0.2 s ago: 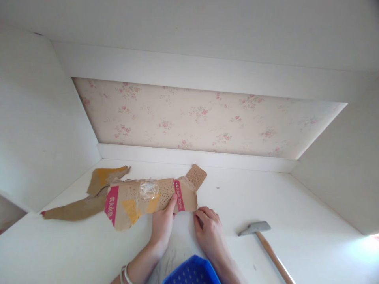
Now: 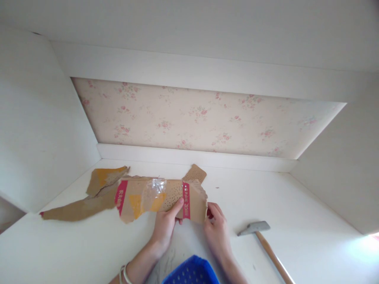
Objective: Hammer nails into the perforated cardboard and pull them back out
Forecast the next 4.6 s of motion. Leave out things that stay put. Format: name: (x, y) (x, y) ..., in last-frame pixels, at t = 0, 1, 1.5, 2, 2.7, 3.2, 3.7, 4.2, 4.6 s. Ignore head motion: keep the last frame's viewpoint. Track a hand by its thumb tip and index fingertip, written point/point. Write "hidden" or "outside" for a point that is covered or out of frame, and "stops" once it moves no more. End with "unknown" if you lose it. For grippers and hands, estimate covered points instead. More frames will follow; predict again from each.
perforated cardboard with red stripes: (161, 196) (186, 206) (185, 206) (183, 204) stops
left hand: (183, 200)/(184, 203) (193, 210)/(195, 202) (195, 212)/(194, 202) (193, 209)/(192, 199) (193, 208)/(192, 199) (191, 208)/(190, 197) (192, 210)/(194, 203) (191, 207)/(192, 200) (192, 209)/(193, 203)

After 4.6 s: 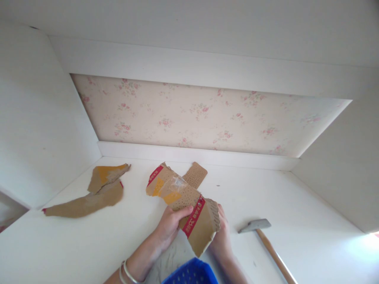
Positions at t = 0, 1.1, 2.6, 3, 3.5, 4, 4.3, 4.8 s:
perforated cardboard with red stripes: (184, 200) (171, 194) (145, 195) (149, 194) (169, 193) (185, 201) stops
pair of steel nails: hidden hidden (202, 199) (193, 208) hidden hidden hidden hidden
left hand: (193, 207)/(194, 200) (187, 199)/(186, 192) (166, 189)/(164, 187) (169, 189)/(170, 190) (185, 198)/(185, 193) (194, 208)/(195, 202) (192, 205)/(193, 198) (193, 205)/(193, 199)
right hand: (200, 213)/(198, 207) (220, 204)/(216, 202) (207, 204)/(204, 204) (194, 213)/(190, 213) (199, 218)/(194, 214) unknown

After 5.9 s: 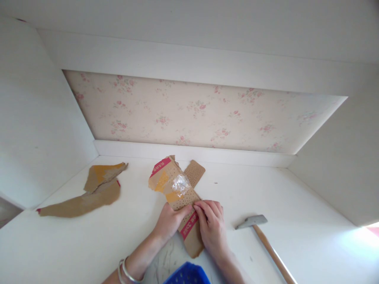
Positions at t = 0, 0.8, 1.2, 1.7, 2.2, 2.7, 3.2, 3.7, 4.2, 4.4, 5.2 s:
perforated cardboard with red stripes: (180, 198) (181, 200) (181, 199) (181, 199) (181, 200) (173, 192) (164, 191) (165, 191) (168, 190) stops
left hand: (193, 205)/(193, 199) (193, 206)/(195, 203) (193, 206)/(196, 202) (194, 207)/(197, 201) (195, 207)/(198, 205) (184, 195)/(184, 189) (179, 191)/(180, 186) (185, 197)/(184, 189) (185, 197)/(185, 191) stops
right hand: (199, 207)/(194, 206) (201, 210)/(197, 211) (201, 209)/(198, 211) (199, 209)/(196, 210) (199, 211)/(197, 215) (217, 198)/(214, 194) (203, 214)/(195, 216) (202, 217)/(193, 216) (201, 217)/(191, 216) (200, 218)/(191, 214) (198, 216)/(190, 209)

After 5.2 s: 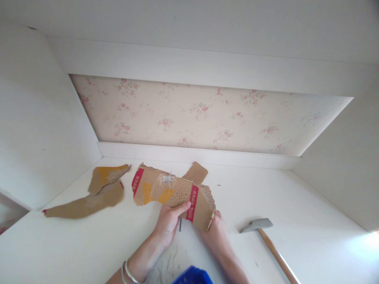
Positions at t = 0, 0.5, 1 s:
left hand: (191, 201)/(190, 193) (184, 196)/(184, 190) (181, 195)/(182, 188)
right hand: (202, 218)/(194, 211) (203, 219)/(196, 220) (207, 204)/(203, 201)

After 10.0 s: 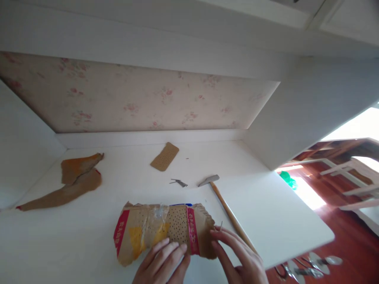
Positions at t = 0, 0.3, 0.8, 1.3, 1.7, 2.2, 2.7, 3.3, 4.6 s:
perforated cardboard with red stripes: (165, 230) (165, 229) (163, 229) (158, 227) (159, 227) (159, 225) (164, 224) (175, 224) (179, 224)
pair of steel nails: (221, 226) (213, 223) (214, 222) (214, 218) (213, 217) (213, 213) (220, 211) (231, 210) hidden
left hand: (181, 262)/(190, 258) (183, 258)/(195, 243) (186, 249)/(196, 238) (182, 251)/(190, 235) (181, 252)/(190, 235) (183, 250)/(190, 234) (151, 247)/(158, 232) (140, 231)/(127, 214) (144, 230)/(132, 215)
right hand: (216, 244)/(213, 235) (211, 241)/(206, 229) (216, 238)/(207, 229) (210, 230)/(207, 223) (208, 228)/(205, 221) (208, 227)/(205, 220) (214, 224)/(214, 215) (226, 219)/(226, 211) (217, 206)/(212, 203)

